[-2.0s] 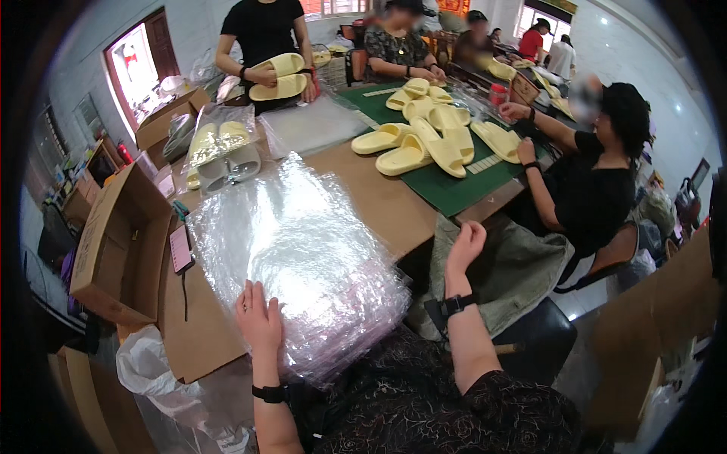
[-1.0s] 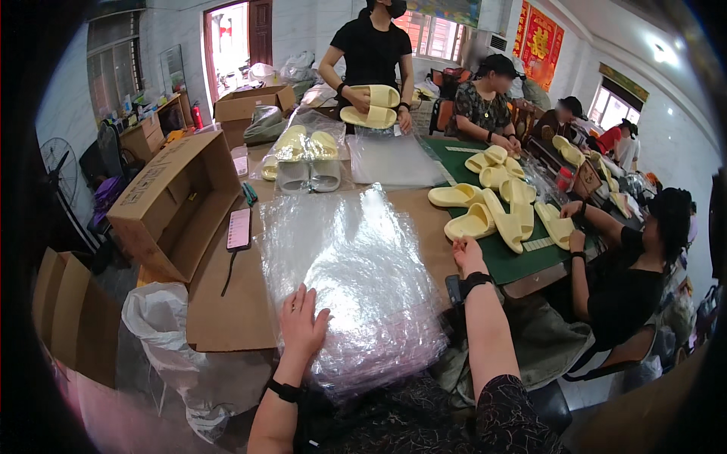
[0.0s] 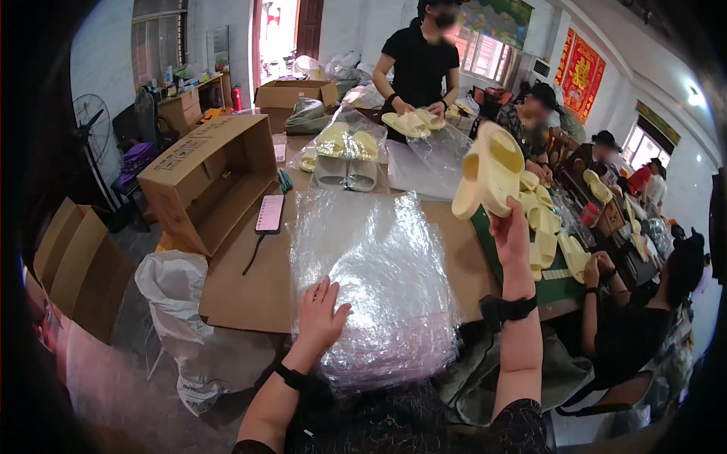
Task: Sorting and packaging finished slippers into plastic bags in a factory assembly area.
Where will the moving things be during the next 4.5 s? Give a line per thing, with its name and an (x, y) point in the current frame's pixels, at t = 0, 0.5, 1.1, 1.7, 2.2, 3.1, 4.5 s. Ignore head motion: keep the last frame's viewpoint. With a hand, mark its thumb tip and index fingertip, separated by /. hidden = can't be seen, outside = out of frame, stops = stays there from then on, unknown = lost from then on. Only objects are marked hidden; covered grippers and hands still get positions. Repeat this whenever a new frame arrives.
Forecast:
yellow slipper: (499, 168) (415, 246) (389, 267) (443, 271) (496, 321) (479, 319) (435, 324)
yellow slipper: (468, 188) (349, 264) (345, 268) (404, 273) (475, 334) (456, 339) (395, 360)
left hand: (348, 308)/(335, 286) (343, 307)/(334, 282) (341, 310)/(332, 284) (349, 313)/(335, 286) (364, 339)/(365, 305) (361, 309)/(355, 309) (364, 303)/(372, 297)
right hand: (510, 201)/(500, 203) (453, 267)/(448, 277) (380, 277)/(398, 269) (418, 263)/(427, 271) (485, 330)/(480, 319) (469, 342)/(469, 331) (419, 361)/(430, 360)

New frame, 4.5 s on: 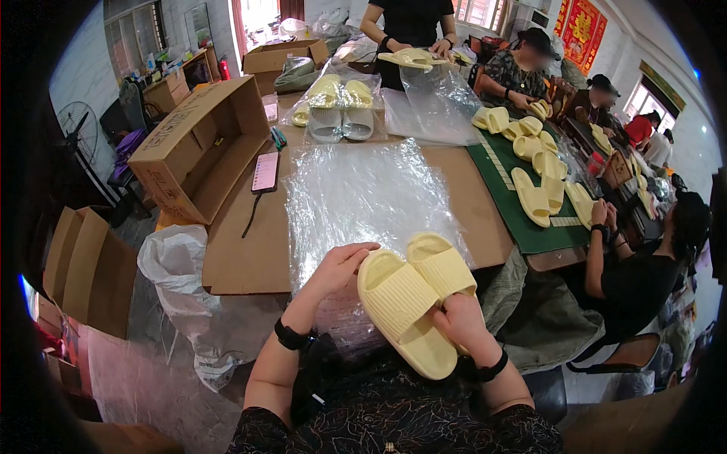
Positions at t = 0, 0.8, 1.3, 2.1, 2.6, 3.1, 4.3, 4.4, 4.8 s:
yellow slipper: (443, 272) (416, 226) (401, 213) (398, 222) (400, 221) (397, 215) stops
yellow slipper: (403, 312) (367, 228) (354, 216) stops
clear plastic bag: (369, 221) (388, 231) (380, 226) (378, 233) (379, 232) (376, 230) stops
left hand: (368, 253)/(376, 247) (406, 300)/(427, 285) (344, 291)/(352, 269) (311, 276)/(314, 281) (313, 272)/(319, 270) (318, 283)/(321, 278) (360, 261)/(352, 233) stops
right hand: (429, 312)/(439, 310) (394, 241)/(395, 250) (378, 257)/(388, 237) (454, 272)/(452, 268) (461, 263)/(456, 262) (453, 269)/(451, 265) (405, 249)/(425, 221) (373, 257)/(384, 227) (388, 267)/(398, 238)

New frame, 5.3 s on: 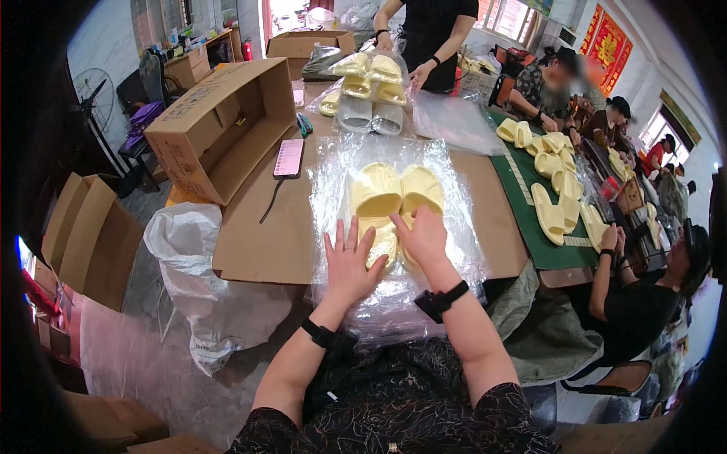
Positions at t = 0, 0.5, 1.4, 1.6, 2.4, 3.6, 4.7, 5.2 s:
yellow slipper: (421, 202) (418, 204) (442, 220) (477, 223) (506, 316) hidden hidden hidden
yellow slipper: (376, 209) (375, 210) (399, 218) (460, 230) (497, 317) hidden hidden hidden
clear plastic bag: (398, 225) (392, 221) (408, 224) (458, 231) (496, 318) hidden hidden hidden
yellow slipper: (548, 213) (548, 213) (548, 213) (548, 213) (548, 213) (517, 131) (394, 225) (394, 225)
yellow slipper: (569, 208) (569, 208) (569, 208) (569, 208) (569, 208) (548, 160) (432, 220) (440, 193)
left hand: (384, 257)/(372, 229) (380, 259)/(366, 230) (366, 250)/(343, 220) (368, 249)/(347, 220) (351, 251)/(331, 225) (370, 256)/(349, 225) (375, 254)/(355, 225) unknown
right hand: (392, 219)/(417, 217) (387, 211)/(406, 219) (420, 216)/(420, 224) (469, 241)/(461, 246) (523, 321)/(516, 324) (549, 169)/(546, 161) (424, 211)/(436, 206) (428, 212)/(441, 203)

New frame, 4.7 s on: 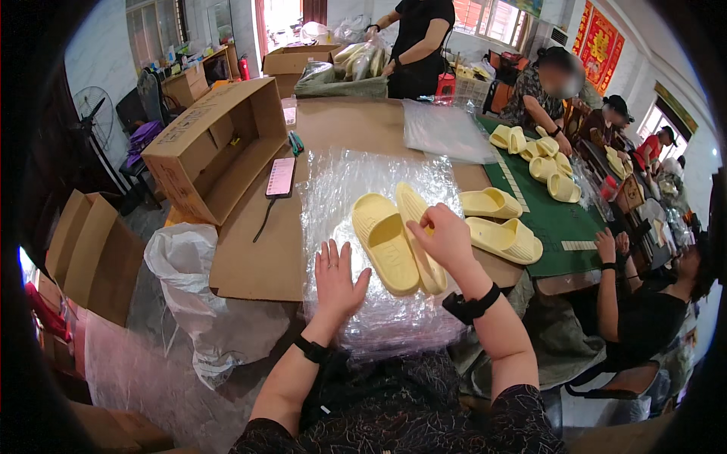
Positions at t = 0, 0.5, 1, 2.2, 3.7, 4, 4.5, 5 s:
yellow slipper: (384, 242) (384, 242) (393, 237) (474, 314) (399, 302) (370, 234) stops
yellow slipper: (419, 236) (428, 208) (429, 219) (506, 293) (446, 284) (417, 232) stops
clear plastic bag: (381, 244) (381, 244) (381, 244) (384, 245) (394, 251) stops
right hand: (411, 227)/(423, 222) (417, 228)/(430, 218) (405, 224)/(416, 229) (488, 313)/(489, 310) (418, 298)/(427, 297) (386, 237)/(395, 243) (384, 262)/(400, 240) (490, 288)/(483, 293)

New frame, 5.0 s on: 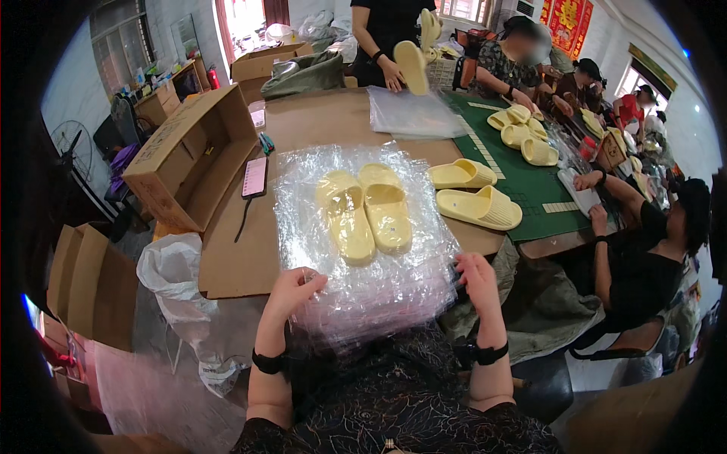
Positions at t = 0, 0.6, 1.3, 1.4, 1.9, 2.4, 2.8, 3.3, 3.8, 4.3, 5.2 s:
left hand: (321, 275)/(320, 286) (300, 285)/(304, 283) (300, 283)/(309, 281) (290, 273)/(294, 262) (344, 264)/(340, 234) (332, 267)/(313, 237) (334, 267)/(313, 238) (331, 269)/(311, 241) (329, 263)/(312, 236) (330, 269)/(311, 241) (324, 264)/(308, 237)
right hand: (467, 254)/(461, 261) (433, 277)/(429, 272) (440, 261)/(434, 257) (450, 253)/(444, 244) (351, 259)/(363, 228) (376, 255)/(400, 227) stops

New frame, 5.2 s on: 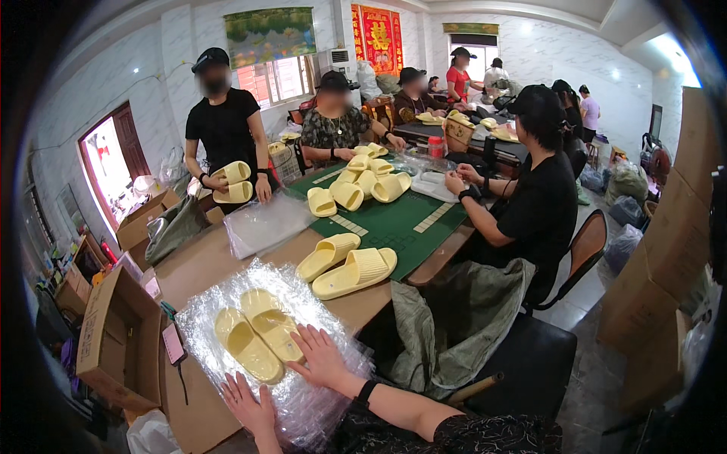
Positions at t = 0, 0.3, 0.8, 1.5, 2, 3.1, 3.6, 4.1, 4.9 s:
yellow slipper: (248, 345) (248, 345) (248, 345) (248, 345) (248, 345) (254, 344) (252, 344) (253, 341) (447, 325)
yellow slipper: (274, 325) (274, 325) (274, 325) (274, 325) (274, 325) (274, 314) (274, 317) (275, 314) (464, 315)
clear plastic bag: (268, 343) (268, 343) (268, 343) (268, 343) (268, 343) (274, 340) (273, 341) (271, 335) (454, 324)
right hand: (290, 362)/(296, 331) (291, 361)/(296, 331) (291, 361)/(296, 331) (309, 354)/(314, 322) (288, 389)/(276, 359) (259, 335)/(272, 326) (258, 332)/(269, 327) (255, 323)/(263, 323) (463, 318)/(458, 316)

